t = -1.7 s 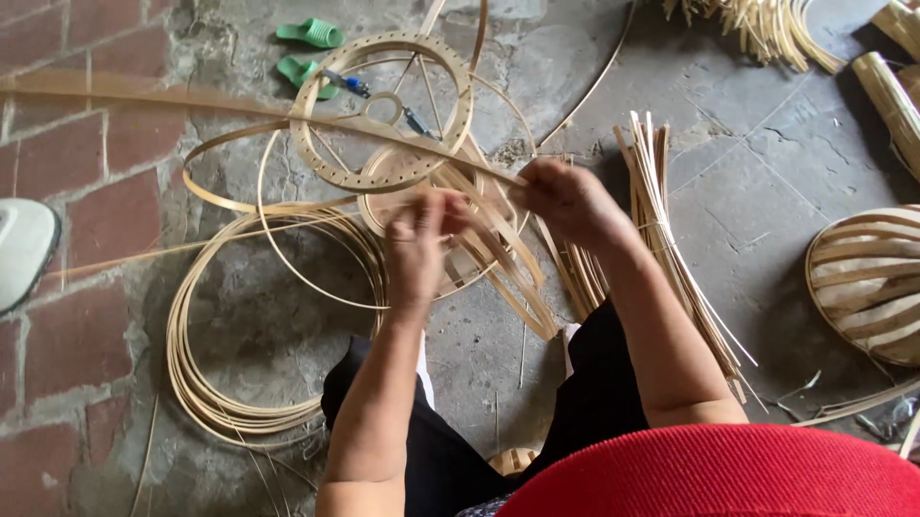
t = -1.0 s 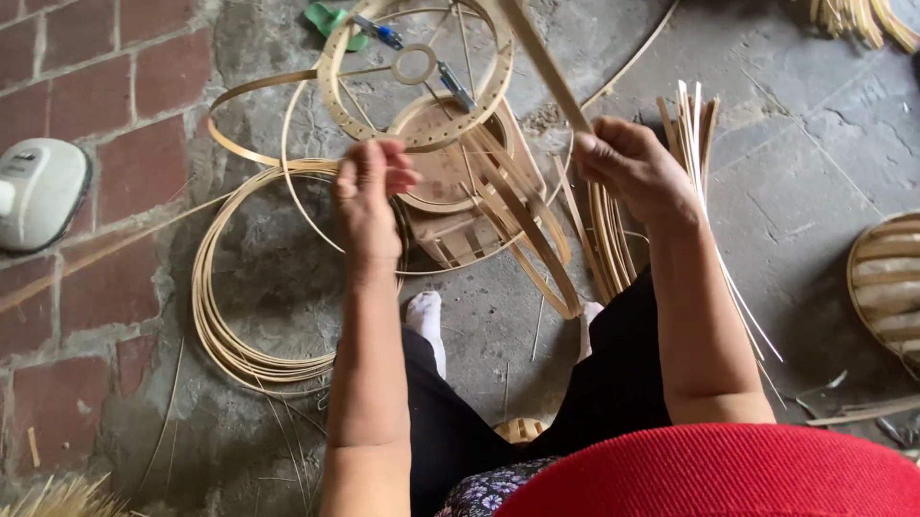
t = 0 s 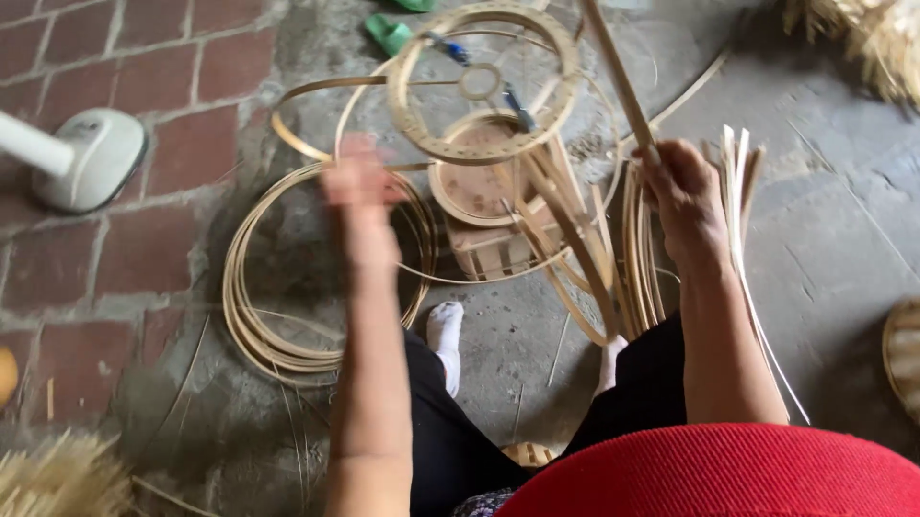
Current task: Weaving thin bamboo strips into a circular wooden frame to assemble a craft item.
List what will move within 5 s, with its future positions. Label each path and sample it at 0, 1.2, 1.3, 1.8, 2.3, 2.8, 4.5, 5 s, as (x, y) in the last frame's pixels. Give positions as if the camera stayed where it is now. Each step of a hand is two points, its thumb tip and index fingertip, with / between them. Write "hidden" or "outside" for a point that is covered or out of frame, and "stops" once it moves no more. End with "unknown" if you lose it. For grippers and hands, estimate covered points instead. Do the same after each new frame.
circular wooden frame with blue clips: (482, 103) (482, 103) (482, 103) (482, 103) (482, 103) (482, 103) (506, 136) (499, 139)
flat bamboo strip: (611, 57) (633, 2) (636, 2) (529, 173) (497, 159) (775, 212) hidden hidden
left hand: (348, 182)/(354, 142) (232, 194)/(227, 184) (231, 194)/(213, 189) (395, 173)/(414, 138) (464, 177)/(485, 165) (325, 169)/(343, 161) (467, 183)/(464, 174) (459, 180)/(459, 174)
right hand: (647, 156)/(636, 160) (698, 150)/(687, 155) (699, 149)/(687, 156) (668, 195)/(665, 182) (668, 203)/(670, 192) (777, 154)/(775, 143) unknown

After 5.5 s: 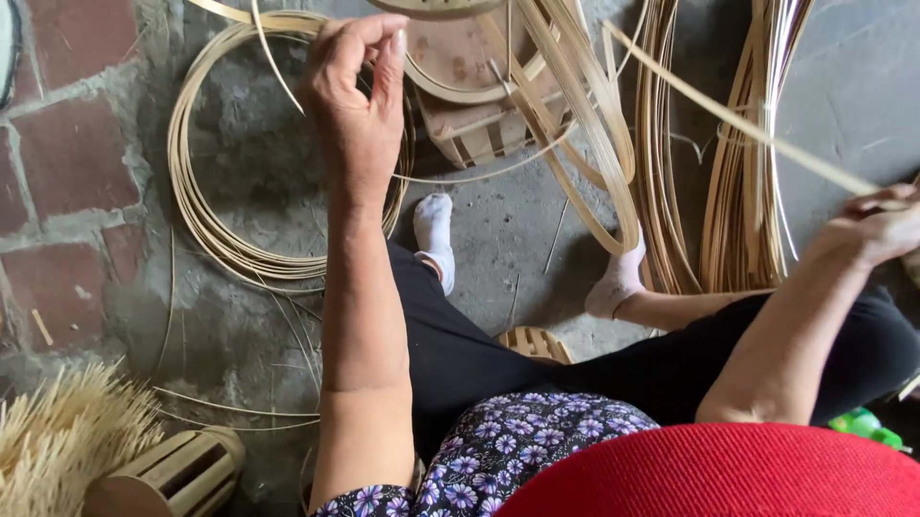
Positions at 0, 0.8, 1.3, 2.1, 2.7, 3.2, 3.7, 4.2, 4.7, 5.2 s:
circular wooden frame with blue clips: (446, 17) outside (432, 22) outside outside outside outside outside outside outside
flat bamboo strip: hidden (736, 177) (704, 181) (671, 219) (641, 163) (575, 91) (555, 94) stops
left hand: (402, 31)/(396, 21) (404, 53)/(404, 42) (433, 55)/(431, 43) (450, 45)/(441, 21) (450, 58)/(439, 39) (466, 61)/(460, 28) (466, 71)/(461, 39) (470, 69)/(464, 39) (470, 71)/(465, 42) (475, 75)/(467, 45)

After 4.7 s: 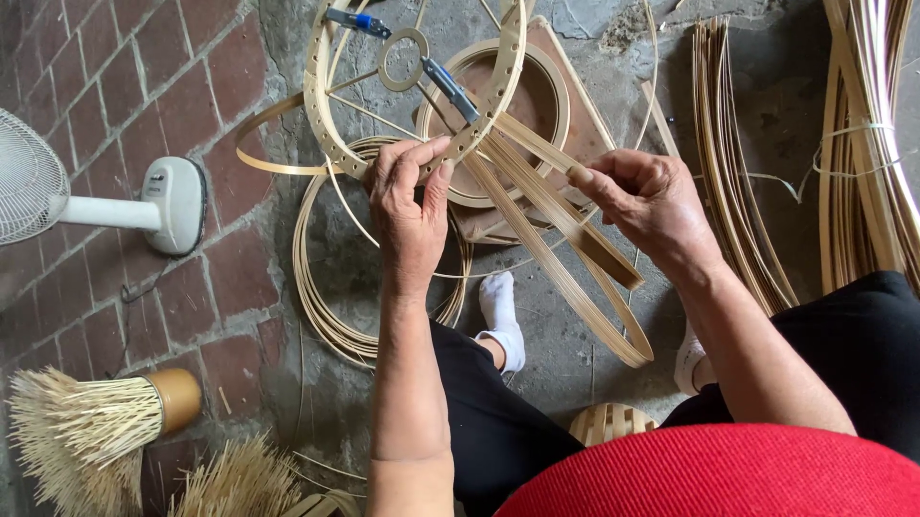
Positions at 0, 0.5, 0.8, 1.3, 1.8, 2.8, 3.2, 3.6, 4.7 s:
left hand: (451, 162)/(442, 140) (455, 165)/(443, 143) (458, 166)/(443, 145) (456, 168)/(443, 149) (458, 167)/(441, 152) (467, 161)/(450, 139) (479, 164)/(507, 125) (486, 168)/(513, 130) (486, 157)/(496, 117)

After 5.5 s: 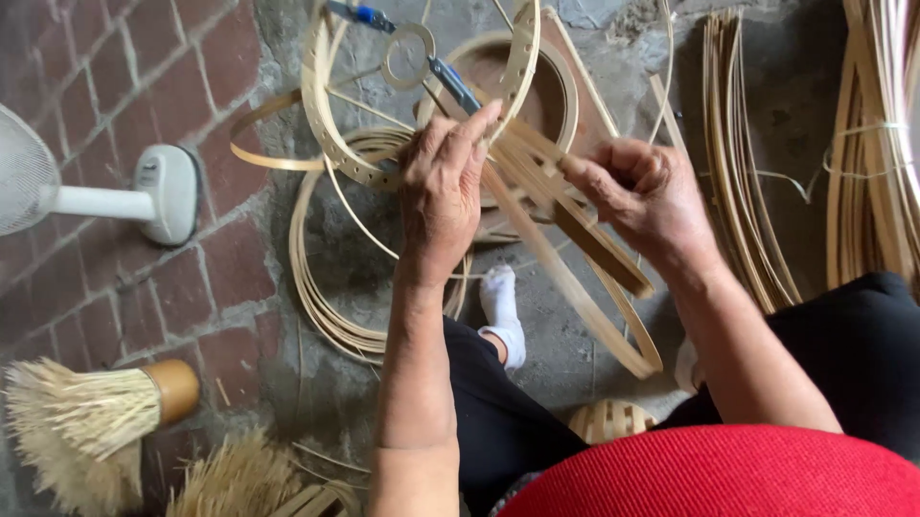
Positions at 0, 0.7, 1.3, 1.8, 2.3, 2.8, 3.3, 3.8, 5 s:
circular wooden frame with blue clips: (428, 78) (402, 102) (340, 68) (356, 69) (333, 86) stops
flat bamboo strip: (546, 149) (546, 197) stops
flat bamboo strip: hidden hidden (803, 143) (805, 127) outside (608, 272) (835, 320) outside (747, 161)
left hand: (487, 144)/(496, 100) (395, 161)/(379, 135) (438, 142)/(400, 104) (458, 128)/(433, 90) (427, 148)/(403, 117) (361, 259)/(414, 242) (467, 212)/(464, 180) (471, 196)/(460, 177) (464, 212)/(458, 177)
right hand: (573, 168)/(577, 184) (773, 182)/(787, 178) (800, 222)/(810, 219) (809, 200)/(816, 197) outside (713, 358)/(710, 290) unknown

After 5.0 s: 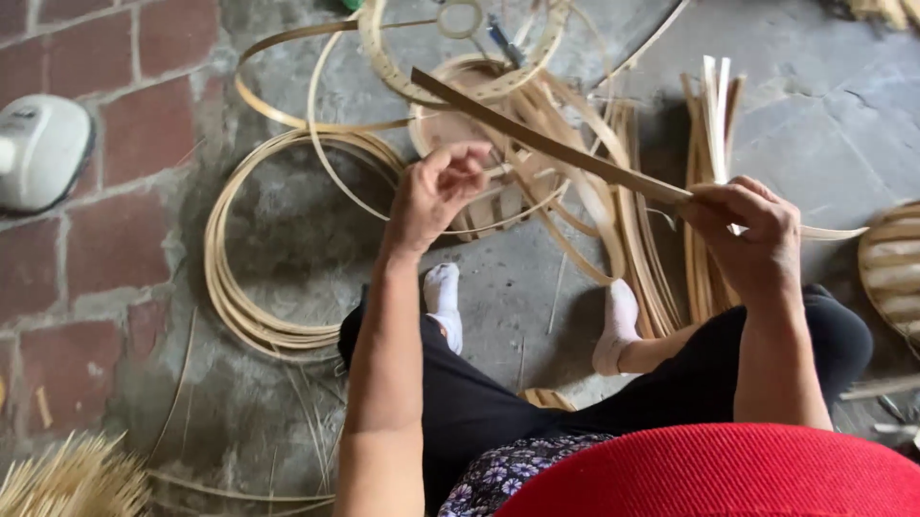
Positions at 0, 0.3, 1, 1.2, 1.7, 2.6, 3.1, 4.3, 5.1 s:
flat bamboo strip: (647, 185) (610, 193) (531, 158) (518, 151) (481, 137) (634, 47) (689, 47) (563, 123) (554, 132)
left hand: (487, 178)/(484, 157) (470, 152)/(471, 147) (477, 155)/(485, 158) (457, 148)/(465, 161) (496, 161)/(498, 177) (454, 138)/(451, 131) (466, 136)/(461, 99) (443, 100)/(428, 63) (485, 117)/(476, 105)
right hand: (691, 207)/(698, 200) (655, 211)/(661, 204) (576, 177)/(579, 165) (575, 170)/(577, 156) (562, 177)/(566, 165) (656, 123)/(661, 112) (680, 101)/(687, 103) (630, 155)/(628, 146) (602, 166)/(598, 152)

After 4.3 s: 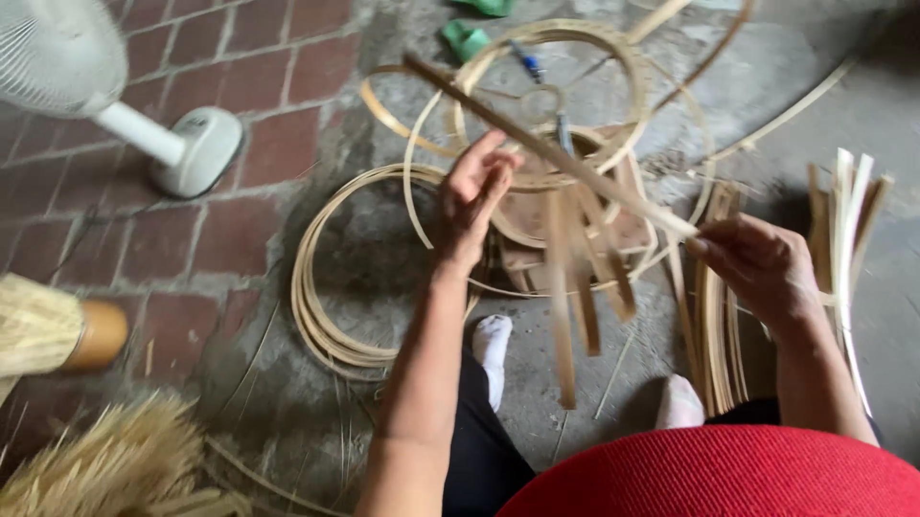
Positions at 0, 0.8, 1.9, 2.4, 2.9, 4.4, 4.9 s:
circular wooden frame with blue clips: (546, 122) (546, 122) (546, 122) (536, 134) (525, 147) (530, 137) (529, 135)
flat bamboo strip: (632, 201) (619, 209) (681, 188) (759, 290) (812, 361) (745, 399) (749, 397)
left hand: (510, 170)/(504, 134) (544, 191)/(540, 178) (503, 176)/(509, 171) (514, 199)/(515, 164) (514, 198)/(510, 169) (514, 210)/(513, 172) (513, 210)/(510, 174)
right hand: (699, 245)/(700, 235) (665, 251)/(663, 236) (716, 267)/(719, 240) unknown

